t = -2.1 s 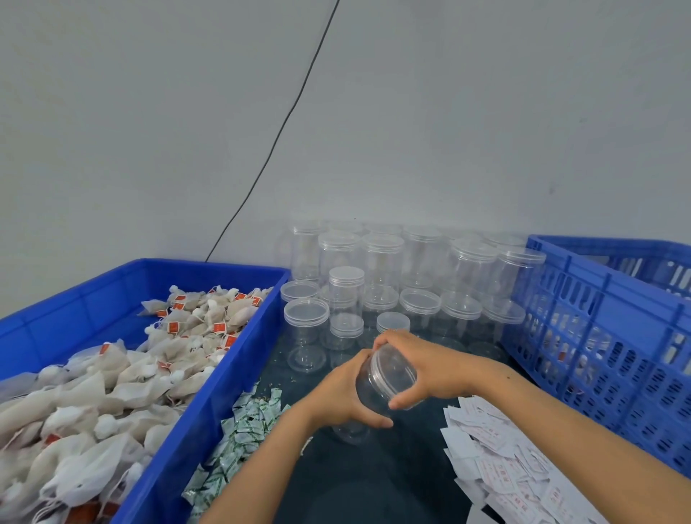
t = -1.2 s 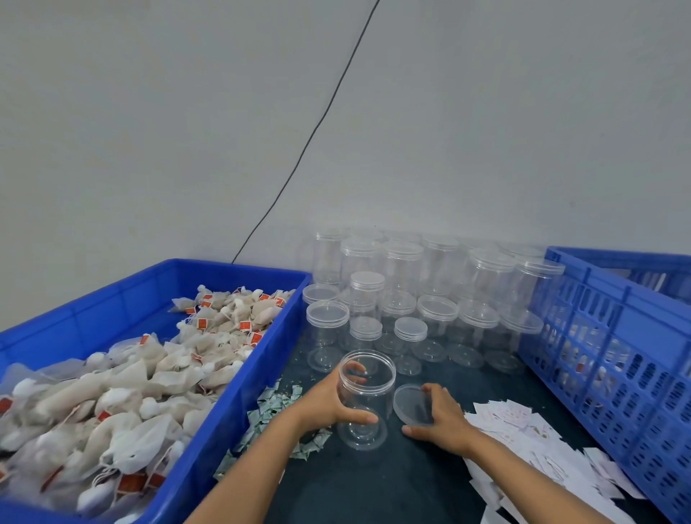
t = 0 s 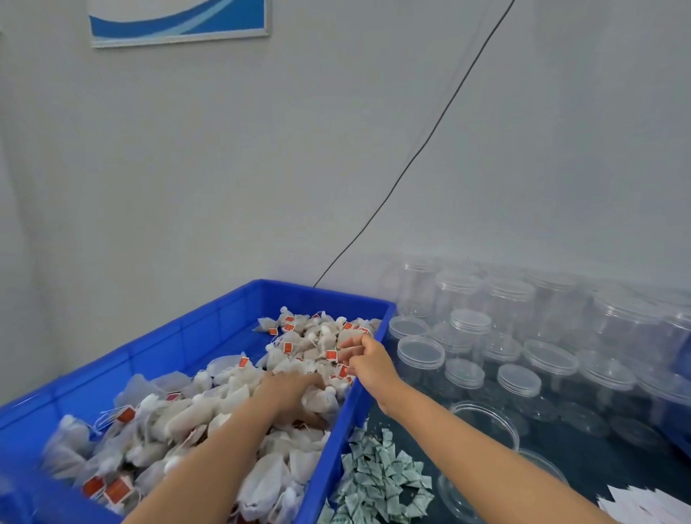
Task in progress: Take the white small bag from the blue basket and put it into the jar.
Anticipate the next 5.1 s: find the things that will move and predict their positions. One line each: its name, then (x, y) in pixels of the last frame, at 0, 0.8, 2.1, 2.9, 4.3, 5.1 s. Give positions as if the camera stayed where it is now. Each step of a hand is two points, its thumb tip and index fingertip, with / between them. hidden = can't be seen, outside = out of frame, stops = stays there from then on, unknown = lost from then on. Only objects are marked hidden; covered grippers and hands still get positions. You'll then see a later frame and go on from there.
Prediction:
bunch of small white bags: (315, 400) (284, 322) (259, 334) (301, 353) (436, 372) (449, 383)
bunch of small white bags: hidden hidden (337, 337) (423, 336) (514, 387) (538, 389)
left hand: (328, 423)/(322, 383) (302, 321)/(300, 319) (283, 319)/(272, 332) (319, 358)/(314, 360) (451, 352)/(449, 354) (479, 406)/(467, 372)
right hand: (356, 364)/(340, 347) (334, 384)/(331, 374) (341, 333)/(343, 335) (424, 318)/(428, 319) (514, 357)/(516, 361) (535, 357)/(535, 362)

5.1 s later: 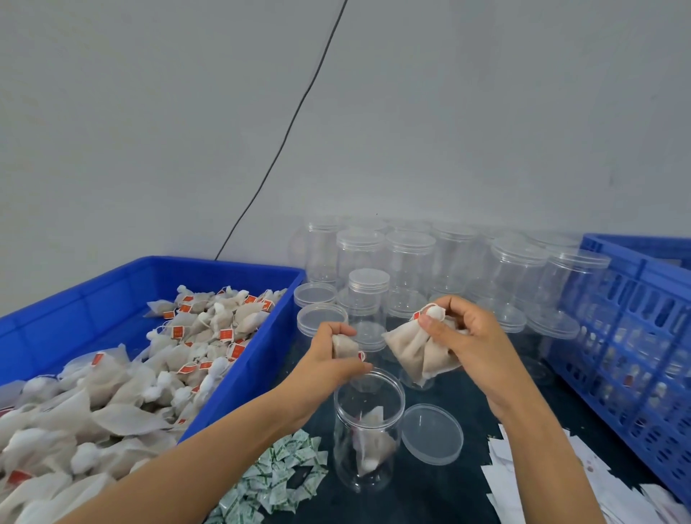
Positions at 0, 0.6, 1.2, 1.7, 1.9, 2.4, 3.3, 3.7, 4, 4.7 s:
bunch of small white bags: (347, 349) (359, 357) (364, 457) stops
bunch of small white bags: (423, 346) (432, 346) (394, 364) (416, 347) (399, 348) (363, 418) (365, 442) stops
small green and white sachet: hidden hidden hidden hidden hidden hidden hidden hidden (287, 424) (363, 413)
left hand: (367, 371)/(358, 336) (369, 349)/(357, 349) (390, 370)/(386, 342) (374, 370)/(376, 371) (339, 360)/(356, 359) (301, 373)/(317, 377) (279, 444)/(269, 427) (289, 456)/(291, 415) (293, 423)/(289, 396) (366, 380)/(362, 353)
right hand: (419, 312)/(420, 318) (427, 312)/(428, 317) (375, 344)/(380, 340) (412, 340)/(400, 325) (388, 353)/(401, 321) (356, 403)/(347, 398) (376, 370)/(359, 377) (466, 391)/(447, 396) (456, 391)/(437, 393) (503, 405)/(487, 400)

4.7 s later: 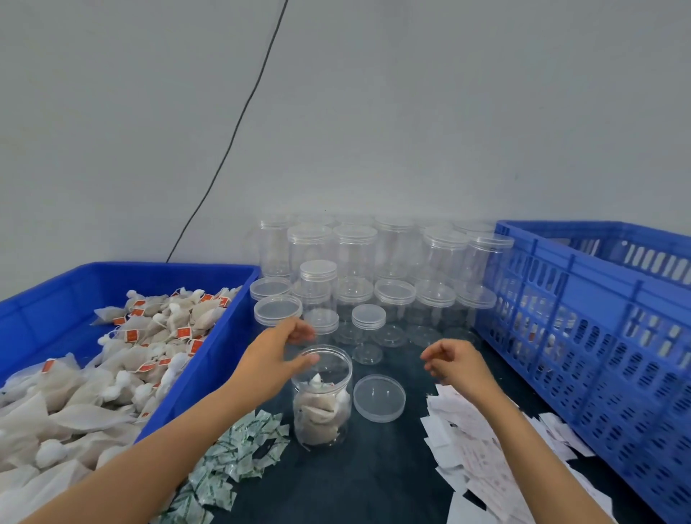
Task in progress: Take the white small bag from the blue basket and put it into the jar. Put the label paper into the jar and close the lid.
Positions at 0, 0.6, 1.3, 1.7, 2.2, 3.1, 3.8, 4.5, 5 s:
clear plastic jar: (322, 398) (324, 398) (321, 400) (321, 399) (323, 397) (335, 367) (324, 354) (313, 343) (320, 360)
clear round jar lid: (379, 398) (379, 398) (379, 398) (379, 398) (374, 394) (362, 354) (337, 334) (331, 321) (338, 323)
white paper label: hidden (443, 392) (321, 372) (324, 386) (324, 386) (336, 372) (327, 360) (331, 355) (333, 351)
left hand: (319, 355)/(315, 332) (334, 366)/(320, 331) (339, 399)/(323, 321) (338, 403)/(325, 327) (341, 402)/(325, 326) (347, 408)/(332, 350) (350, 389)/(334, 317) (296, 312)/(323, 347) (306, 350)/(318, 392)
right hand: (436, 365)/(423, 363) (437, 382)/(440, 387) (326, 356)/(323, 357) (327, 349)/(317, 346) (358, 415)/(377, 358) (351, 378)/(360, 307) (317, 341)/(323, 293) (318, 320)/(315, 276) (324, 325)/(309, 291)

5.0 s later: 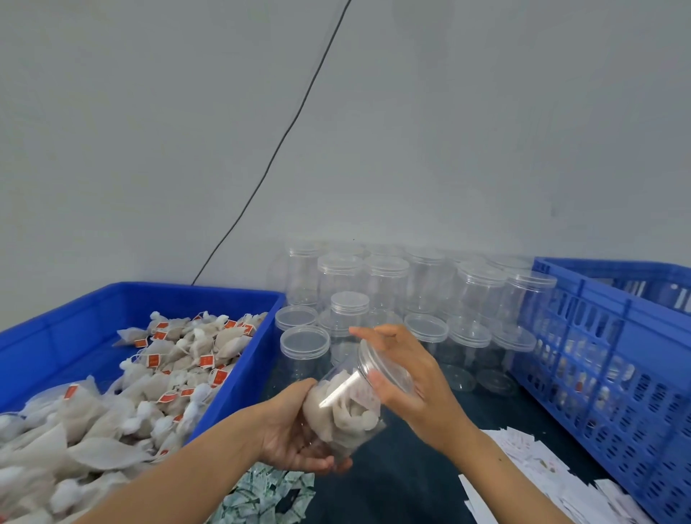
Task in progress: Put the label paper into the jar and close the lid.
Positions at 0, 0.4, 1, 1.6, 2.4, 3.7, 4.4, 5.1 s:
clear plastic jar: (351, 402) (349, 391) (357, 408) (357, 406) (350, 389) (356, 376) stops
clear round jar lid: (387, 370) (392, 366) (393, 377) (386, 386) (393, 374) (399, 348) (406, 356) (398, 351)
white paper label: (367, 394) (373, 399) (381, 405) (376, 398) hidden hidden hidden hidden
left hand: (336, 391)/(350, 441) (329, 367)/(355, 409) (334, 380)/(359, 444) (334, 368)/(370, 423) (330, 359)/(358, 395) (325, 353)/(360, 376) (333, 345)/(361, 363) (333, 346)/(368, 375)
right hand: (366, 368)/(349, 329) (367, 348)/(361, 317) (371, 374)/(352, 335) (365, 407)/(331, 365) (376, 407)/(367, 326) (382, 341)/(370, 306) (383, 364)/(375, 315) (372, 354)/(363, 307)

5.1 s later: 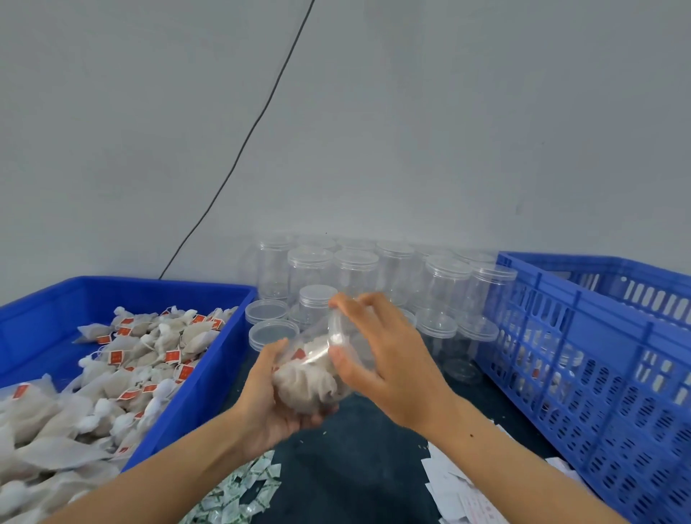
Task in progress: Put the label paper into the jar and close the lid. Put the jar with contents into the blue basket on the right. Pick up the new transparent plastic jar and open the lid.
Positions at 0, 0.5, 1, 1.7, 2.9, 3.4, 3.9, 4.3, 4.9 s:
clear plastic jar: (317, 367) (319, 377) (326, 372) (566, 233) hidden hidden hidden hidden hidden
clear round jar lid: (352, 341) (362, 357) (364, 354) (590, 192) hidden hidden hidden hidden hidden
white paper label: hidden (344, 369) (431, 316) (581, 223) hidden hidden hidden hidden hidden
clear plastic jar: (443, 295) (443, 295) (443, 295) (443, 295) (443, 295) (443, 295) (443, 295) (441, 300) (383, 410)
clear round jar lid: (448, 266) (448, 266) (448, 266) (448, 266) (448, 266) (448, 266) (448, 266) (442, 273) (386, 374)
left hand: (297, 339)/(333, 366) (297, 348)/(323, 377) (295, 343)/(327, 359) (555, 249)/(531, 211) (634, 290)/(620, 320) (509, 251)/(529, 255) (449, 310)/(411, 277) (462, 310)/(417, 281) (417, 449)/(373, 386)
right hand: (329, 345)/(324, 300) (347, 345)/(342, 326) (350, 345)/(347, 319) (558, 200)/(588, 166) (614, 353)/(611, 370) (554, 263)/(536, 256) (464, 303)/(461, 297) (464, 305)/(462, 285) (356, 376)/(382, 351)

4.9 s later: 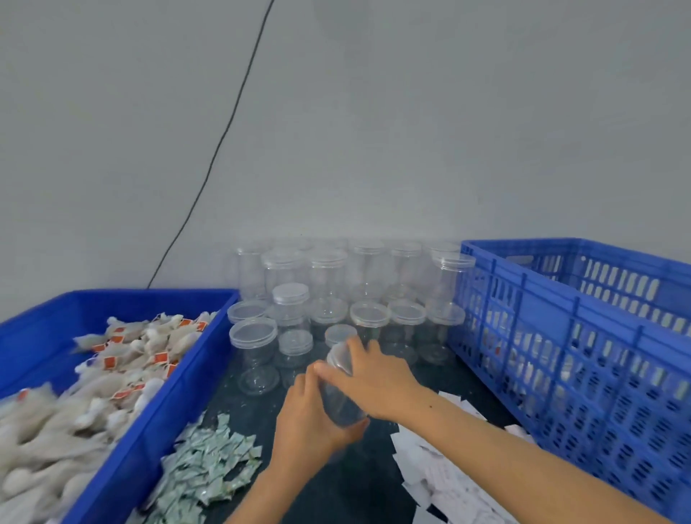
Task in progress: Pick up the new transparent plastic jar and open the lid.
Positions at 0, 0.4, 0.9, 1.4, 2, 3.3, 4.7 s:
clear plastic jar: (343, 391) (314, 426) (310, 423) (315, 425) (306, 422) (300, 419) (295, 400)
clear round jar lid: (344, 359) (331, 389) (337, 402) (339, 407) (333, 401) (348, 422) (325, 397)
left hand: (374, 422)/(335, 370) (340, 447)/(327, 381) (329, 452)/(324, 385) (330, 460)/(327, 382) (325, 456)/(321, 388) (319, 455)/(297, 389) (207, 337)/(191, 321)
right hand: (314, 362)/(345, 339) (315, 404)/(303, 362) (335, 435)/(307, 384) (332, 452)/(309, 371) (364, 411)/(299, 400) (337, 449)/(363, 411) (271, 341)/(251, 338)

